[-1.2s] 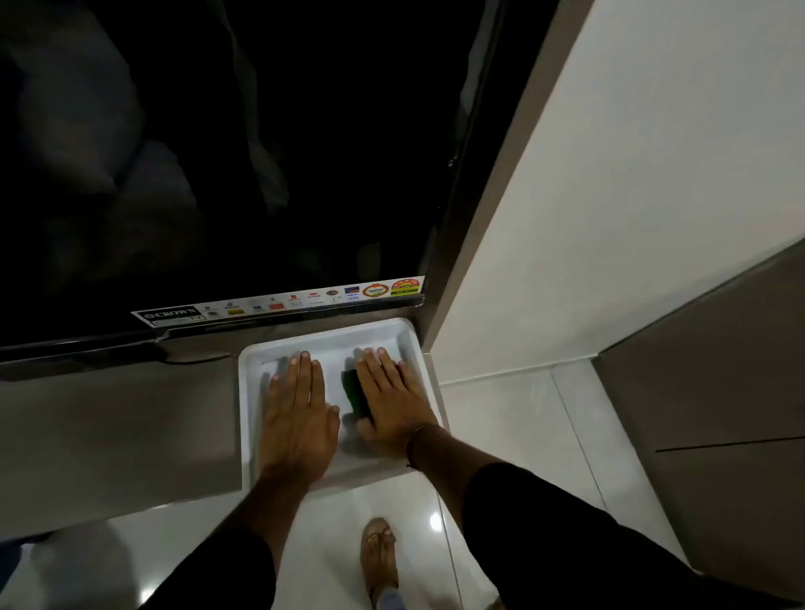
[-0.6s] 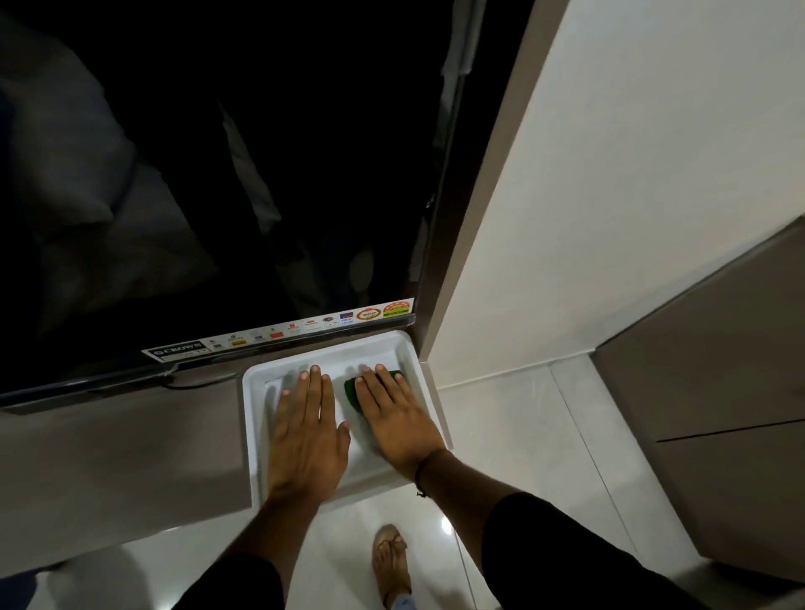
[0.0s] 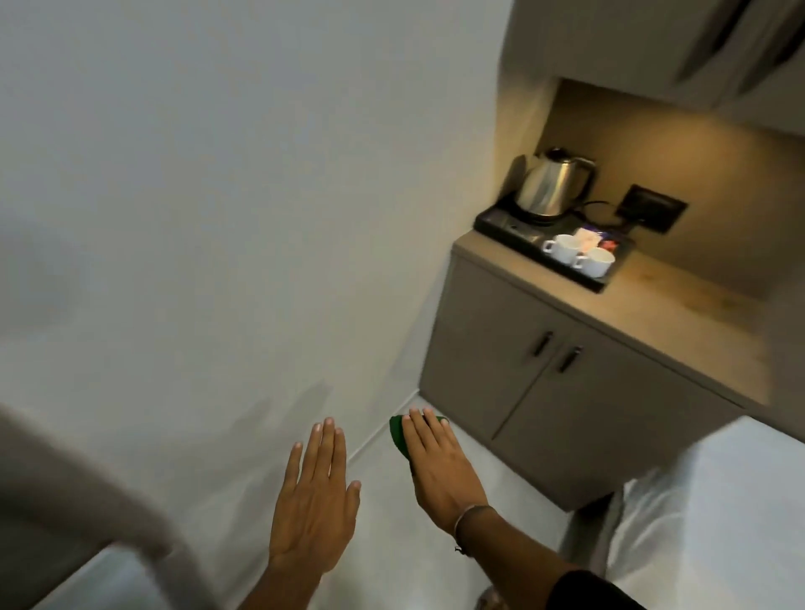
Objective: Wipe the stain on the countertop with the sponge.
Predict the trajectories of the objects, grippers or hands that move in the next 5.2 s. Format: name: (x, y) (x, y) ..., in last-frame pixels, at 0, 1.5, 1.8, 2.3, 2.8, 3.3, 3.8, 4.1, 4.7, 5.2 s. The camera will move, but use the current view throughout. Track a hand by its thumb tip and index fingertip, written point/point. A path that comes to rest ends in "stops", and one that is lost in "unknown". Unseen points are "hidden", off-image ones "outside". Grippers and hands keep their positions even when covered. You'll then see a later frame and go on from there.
green sponge: (407, 434) (710, 340) (739, 340) (714, 332) (732, 308) (712, 287) (691, 308) (698, 296) (660, 291) (674, 293)
left hand: (359, 473)/(337, 438) (654, 322)/(650, 300) stops
right hand: (427, 455)/(414, 409) (706, 345)/(717, 330) (733, 347)/(743, 330) (717, 337)/(716, 316) (731, 311)/(734, 295) (706, 297)/(704, 281) (690, 316)/(685, 294) (692, 309)/(689, 288) (668, 299)/(661, 279) (677, 300)/(669, 279)

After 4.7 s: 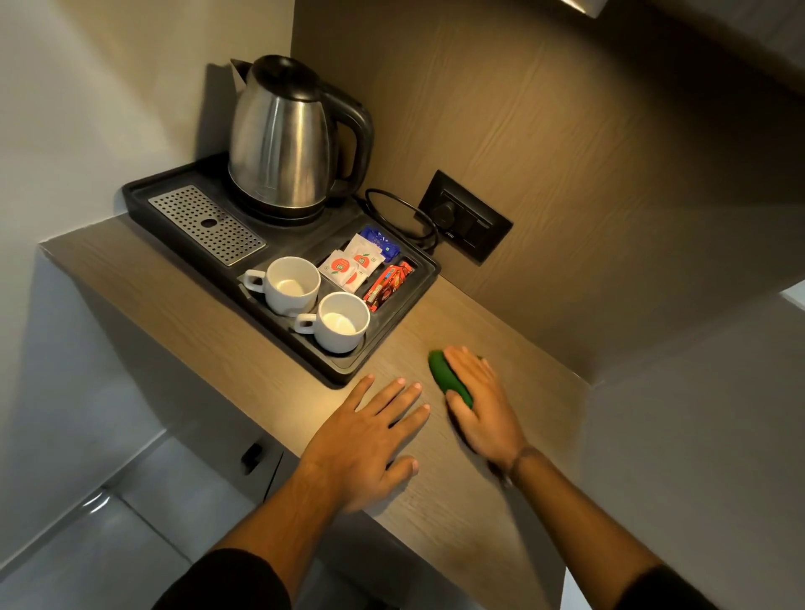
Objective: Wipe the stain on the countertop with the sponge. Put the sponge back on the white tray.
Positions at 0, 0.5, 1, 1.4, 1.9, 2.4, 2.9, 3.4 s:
green sponge: (449, 376) (468, 385) (477, 408) (460, 419) (452, 486) (478, 492) (340, 531) outside
left hand: (419, 454)/(428, 400) (420, 455)/(429, 400) (420, 454)/(428, 400) (417, 456)/(426, 401) (417, 455)/(427, 399) (411, 464)/(418, 398) (215, 609)/(205, 492) unknown
right hand: (457, 394)/(455, 353) (469, 398)/(466, 356) (482, 414)/(482, 372) (462, 447)/(467, 398) (444, 512)/(460, 454) (474, 519)/(489, 457) (330, 581)/(347, 505) outside

